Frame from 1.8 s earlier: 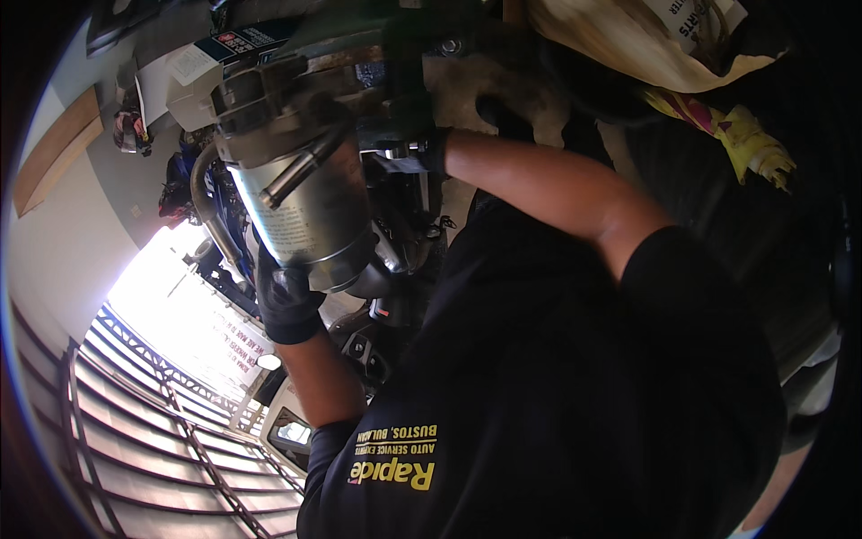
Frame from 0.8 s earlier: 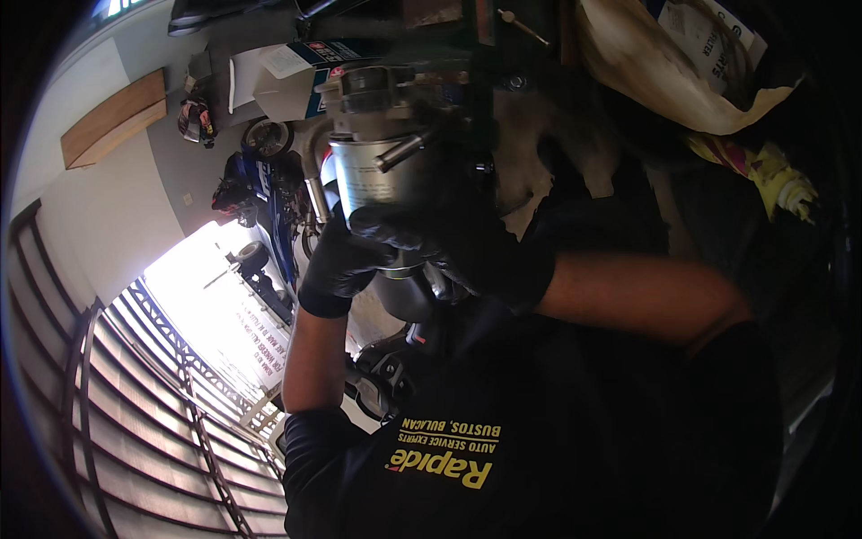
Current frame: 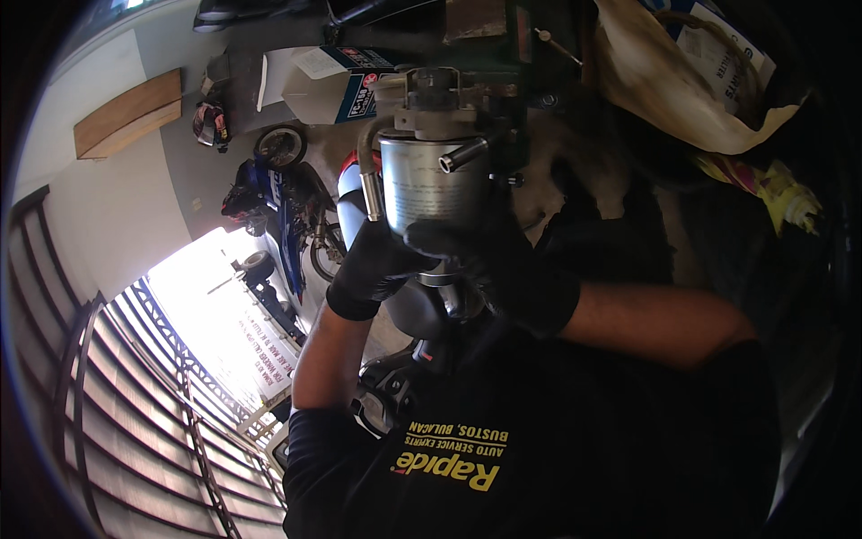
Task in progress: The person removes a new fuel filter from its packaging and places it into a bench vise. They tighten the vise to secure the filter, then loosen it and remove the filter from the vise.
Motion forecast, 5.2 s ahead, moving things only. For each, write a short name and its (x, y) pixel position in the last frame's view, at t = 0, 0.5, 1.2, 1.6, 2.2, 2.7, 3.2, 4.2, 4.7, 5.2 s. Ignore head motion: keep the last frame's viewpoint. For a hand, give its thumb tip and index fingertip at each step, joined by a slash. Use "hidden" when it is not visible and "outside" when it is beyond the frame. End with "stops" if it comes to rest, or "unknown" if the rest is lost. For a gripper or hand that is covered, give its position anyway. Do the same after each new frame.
silver fuel filter with metal pump head: (434, 175) (437, 176) (430, 180) (469, 175) (596, 206) (607, 197) (571, 200) (586, 194) stops
steel bench vise handle: (512, 181) (512, 181) (512, 181) (512, 181) (512, 181) (512, 181) (512, 181) (419, 181) (436, 181) (468, 184)
left hand: (440, 259)/(433, 197) (425, 264)/(438, 220) (428, 272)/(424, 192) (465, 265)/(448, 191) (436, 196)/(434, 175) (481, 141)/(462, 84) (514, 134)/(514, 92) (406, 175)/(399, 159) (410, 177)/(405, 165) (463, 212)/(442, 220)
right hand: (414, 230)/(415, 190) (414, 243)/(431, 193) (434, 262)/(437, 194) (473, 248)/(458, 208) (652, 244)/(562, 168) (670, 210)/(561, 149) (609, 220)/(585, 156) (601, 219)/(570, 167) (608, 216)/(576, 169) (608, 213)/(576, 167)

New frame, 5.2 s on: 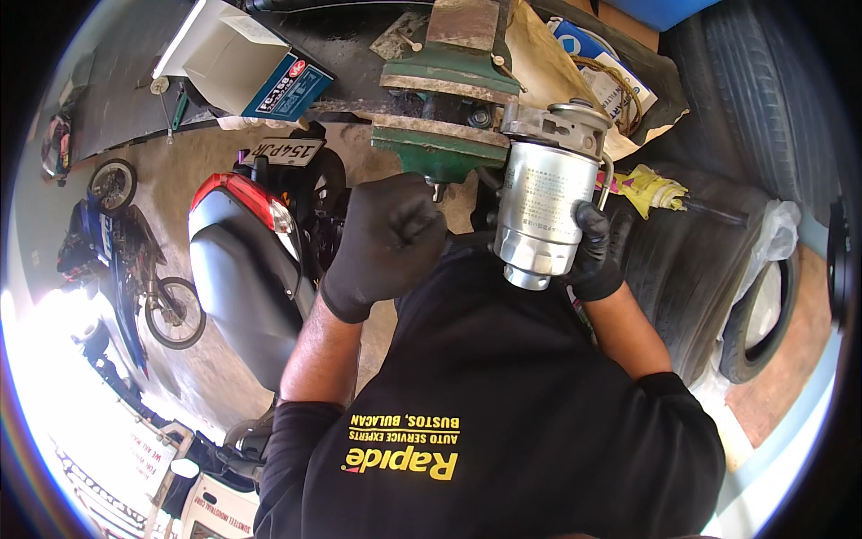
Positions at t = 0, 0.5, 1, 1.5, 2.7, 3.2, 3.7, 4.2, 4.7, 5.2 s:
silver fuel filter with metal pump head: (547, 197) (545, 195) (547, 192) (545, 188) (536, 183) (533, 187) (530, 191) (532, 192) (542, 189) (541, 189)
left hand: (431, 220)/(408, 230) (459, 220)/(411, 229) (489, 239)/(459, 231) (522, 278)/(517, 216) (524, 263)/(528, 191) (545, 268)/(527, 189) (522, 280)/(531, 198) (549, 276)/(525, 185) (527, 261)/(540, 194) (553, 252)/(545, 189)
right hand: (581, 208)/(514, 177) (566, 217)/(525, 185) (556, 220)/(537, 179) (542, 220)/(531, 177) (533, 229)/(537, 180) (530, 243)/(523, 189) (518, 237)/(534, 180) (539, 244)/(521, 193) (534, 227)/(533, 178) (539, 241)/(526, 192)

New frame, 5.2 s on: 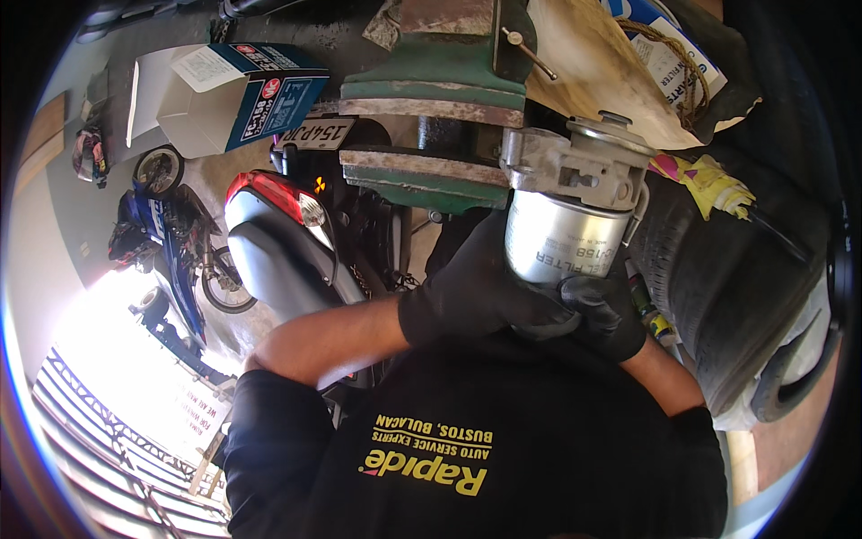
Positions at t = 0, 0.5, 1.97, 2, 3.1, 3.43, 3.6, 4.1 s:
left hand: (563, 317)/(573, 219) (509, 325)/(570, 231) (559, 332)/(565, 214) (557, 330)/(560, 219) (544, 317)/(566, 221) (544, 324)/(566, 226) (541, 317)/(566, 219) (533, 303)/(573, 245)
right hand: (555, 289)/(555, 211) (540, 292)/(558, 213) (553, 295)/(540, 224) (552, 296)/(540, 224) (542, 288)/(550, 218) (531, 287)/(547, 210) (539, 291)/(546, 216) (551, 273)/(559, 224)

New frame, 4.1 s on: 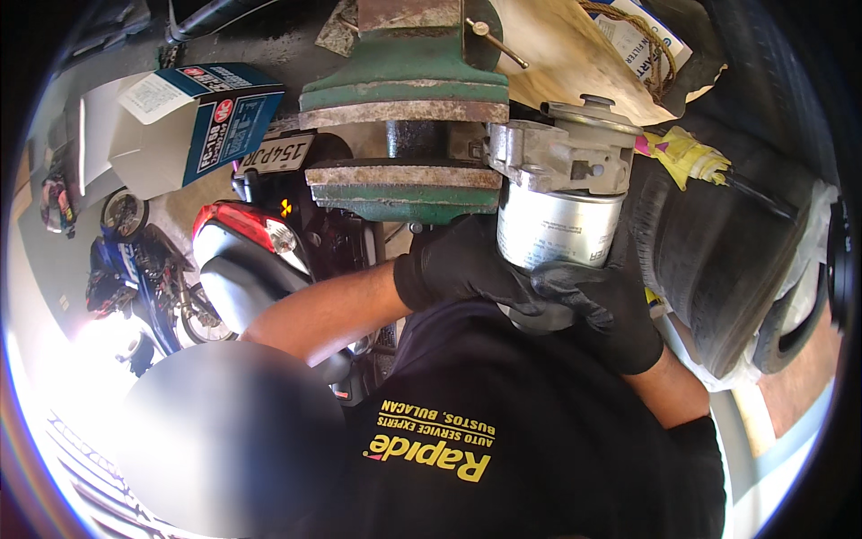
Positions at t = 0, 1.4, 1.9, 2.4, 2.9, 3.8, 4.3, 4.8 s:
silver fuel filter with metal pump head: (562, 212) (559, 214) (562, 218) (553, 212) (561, 228) (609, 268) (594, 243) (644, 218)
steel bench vise handle: hidden (415, 226) (435, 187) (447, 186) (457, 205) (476, 181) (426, 178) (339, 259)
left hand: (532, 305)/(564, 238) (490, 309)/(486, 234) (461, 178)/(453, 160) (503, 178)/(521, 145) (542, 228)/(538, 187) (522, 190)/(526, 181) (378, 177)/(374, 163) (444, 338)/(431, 311)
right hand: (551, 273)/(551, 220) (596, 261)/(544, 201) (629, 241)/(509, 176) (612, 231)/(515, 176) (595, 242)/(540, 198) (729, 314)/(565, 196) (692, 282)/(549, 181) (703, 280)/(615, 172)

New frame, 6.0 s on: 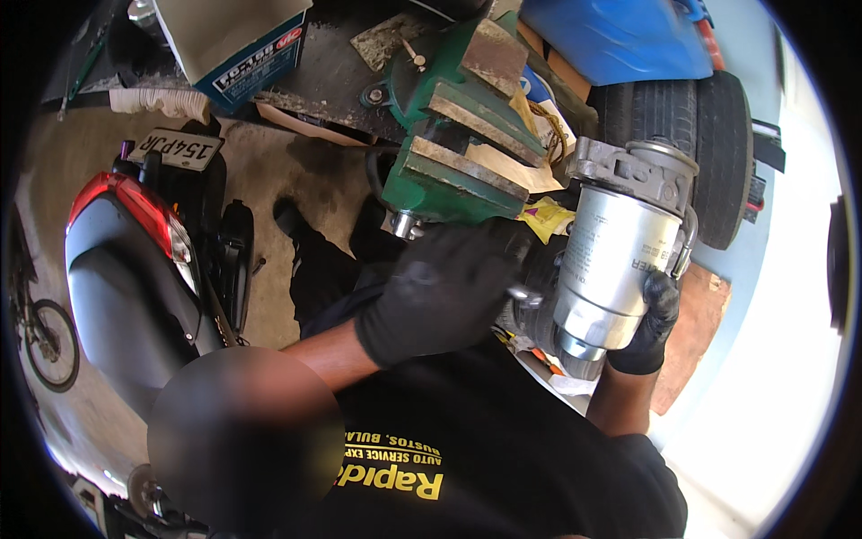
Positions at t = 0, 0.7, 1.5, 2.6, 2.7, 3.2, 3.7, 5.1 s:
silver fuel filter with metal pump head: (621, 249) (560, 251) (537, 252) (532, 247) (530, 251) (527, 250) (530, 248) (509, 207)
steel bench vise handle: (469, 265) (388, 214) (411, 242) (398, 234) (391, 232) (346, 214) (449, 233) (343, 198)
left hand: (487, 286)/(500, 264) (368, 204)/(374, 203) (439, 257)/(450, 238) (351, 223)/(356, 203) (387, 240)/(391, 220) (327, 198)/(321, 182) (474, 282)/(497, 255) (316, 179)/(251, 162)
right hand: (651, 275)/(619, 213) (584, 274)/(537, 226) (585, 270)/(499, 223) (571, 270)/(495, 215) (569, 274)/(493, 217) (566, 273)/(494, 219) (567, 267)/(500, 219) (509, 245)/(530, 204)

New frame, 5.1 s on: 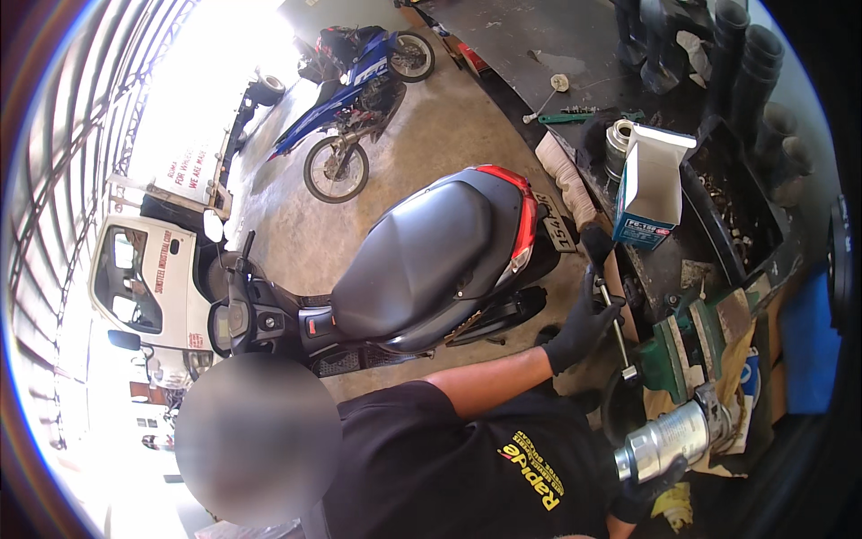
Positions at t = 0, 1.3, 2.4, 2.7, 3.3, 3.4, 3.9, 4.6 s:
silver fuel filter with metal pump head: (673, 437) (666, 448) (680, 443) (683, 448) (669, 443) (668, 442) (658, 447) (660, 441)
steel bench vise handle: (617, 333) (659, 369) (674, 375) (657, 373) (603, 370) (603, 370) (583, 371) (604, 370)
left hand: (617, 309)/(599, 269) (639, 389)/(626, 365) (647, 475)/(688, 472) (655, 473)/(695, 462) (602, 368)/(618, 357) (603, 372)/(616, 365) (589, 370)/(598, 376) (596, 353)/(605, 345)
right hand: (650, 459)/(684, 448) (674, 468)/(666, 427) (673, 469)/(679, 428) (676, 472)/(681, 429) (673, 462)/(667, 421) (673, 462)/(665, 420) (663, 469)/(665, 437) (651, 467)/(666, 434)

